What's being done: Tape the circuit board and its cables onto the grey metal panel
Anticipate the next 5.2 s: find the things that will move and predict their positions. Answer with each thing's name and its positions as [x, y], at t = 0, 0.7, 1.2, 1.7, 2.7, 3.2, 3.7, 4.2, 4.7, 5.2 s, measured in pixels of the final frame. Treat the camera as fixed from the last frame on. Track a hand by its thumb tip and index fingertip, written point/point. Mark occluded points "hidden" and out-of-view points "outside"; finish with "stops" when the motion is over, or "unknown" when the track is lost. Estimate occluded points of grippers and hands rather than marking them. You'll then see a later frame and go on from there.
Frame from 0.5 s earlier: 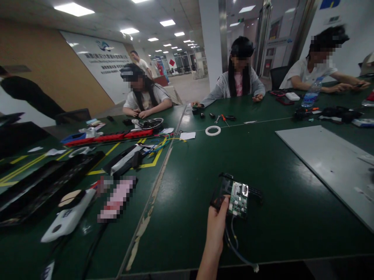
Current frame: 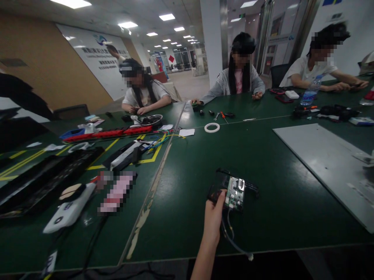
green circuit board in black bracket with cables: [233, 191] [222, 195] [214, 197] [219, 166] [205, 183] [193, 197] [193, 191] [196, 188] [226, 169] [230, 168]
grey metal panel: [339, 165] [320, 177] [286, 175] [277, 175] [262, 175] [248, 175] [248, 174] [244, 175] [242, 175] [241, 176]
white tape strip: hidden [335, 150] [287, 147] [296, 147] [319, 148] [311, 145] [312, 146] [307, 144] stops
white tape strip: hidden [335, 148] [288, 142] [293, 145] [304, 152] [293, 147] [294, 148] [288, 147] stops
white tape strip: hidden hidden hidden hidden [297, 155] [288, 147] [288, 147] [284, 147] stops
left hand: [224, 192]/[224, 191] [215, 202]/[213, 196] [205, 200]/[206, 197] [212, 156]/[213, 159] [196, 177]/[198, 180] [183, 194]/[186, 195] [184, 185]/[185, 187] [187, 180]/[191, 182] [220, 159]/[222, 164] [226, 167]/[223, 157]

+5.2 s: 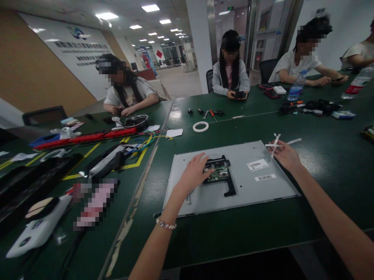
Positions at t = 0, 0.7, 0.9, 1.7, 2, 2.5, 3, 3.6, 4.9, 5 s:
white tape strip: [292, 142] [291, 141] [290, 142] [228, 172] [223, 193] [228, 184] [229, 182] stops
white tape strip: [275, 146] [277, 146] [278, 147] [246, 180] [246, 200] [246, 189] [245, 183] [248, 189] [241, 171] [242, 170]
white tape strip: [271, 145] [271, 148] [274, 150] [234, 167] [229, 188] [231, 175] [233, 170] [234, 173] hidden hidden
left hand: [213, 170]/[210, 159] [218, 183]/[214, 161] [219, 183]/[215, 162] [212, 167]/[214, 162] [221, 174]/[225, 170] [226, 182]/[226, 173] [225, 183]/[226, 183] [226, 185]/[227, 184] [221, 186]/[221, 186] [222, 186]/[221, 187]
right hand: [280, 145]/[278, 143] [280, 144]/[280, 144] [280, 145]/[281, 145] [242, 177]/[238, 177] [240, 197]/[238, 199] [240, 185]/[237, 185] [239, 180]/[239, 182] [239, 180]/[240, 182] [246, 178]/[246, 179] [246, 175]/[247, 177]

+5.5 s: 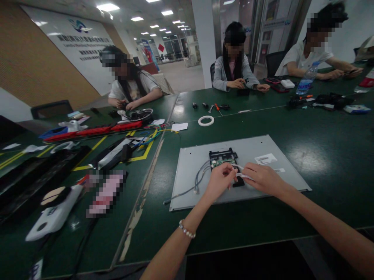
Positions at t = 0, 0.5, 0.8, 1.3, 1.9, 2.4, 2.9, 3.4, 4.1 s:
white tape strip: [244, 176] [228, 169] [208, 171] [199, 175] [201, 176] [200, 175] [197, 174] stops
white tape strip: [240, 167] [236, 154] [211, 164] hidden hidden hidden hidden hidden hidden
left hand: [238, 170]/[236, 174] [219, 166]/[219, 167] [202, 164]/[203, 166] [196, 164]/[198, 165] [197, 164]/[197, 161] [198, 164]/[197, 161] [197, 165]/[198, 161] [202, 172]/[198, 170] unknown
right hand: [246, 178]/[244, 176] [238, 169]/[235, 162] [216, 176]/[213, 174] [207, 187]/[199, 183] [209, 189]/[201, 183] [207, 194]/[199, 183] [203, 200]/[198, 181] [203, 196]/[198, 181] [207, 189]/[200, 182]

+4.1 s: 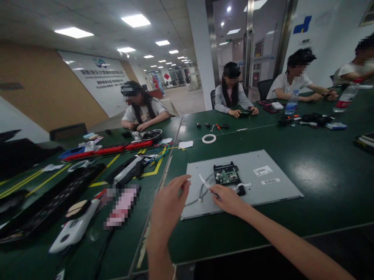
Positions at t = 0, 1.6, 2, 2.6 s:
white tape strip: hidden hidden [215, 171] [235, 159]
right hand: [215, 197]/[209, 191] [215, 197]/[208, 192] [223, 181]/[217, 177] [239, 162]/[238, 161]

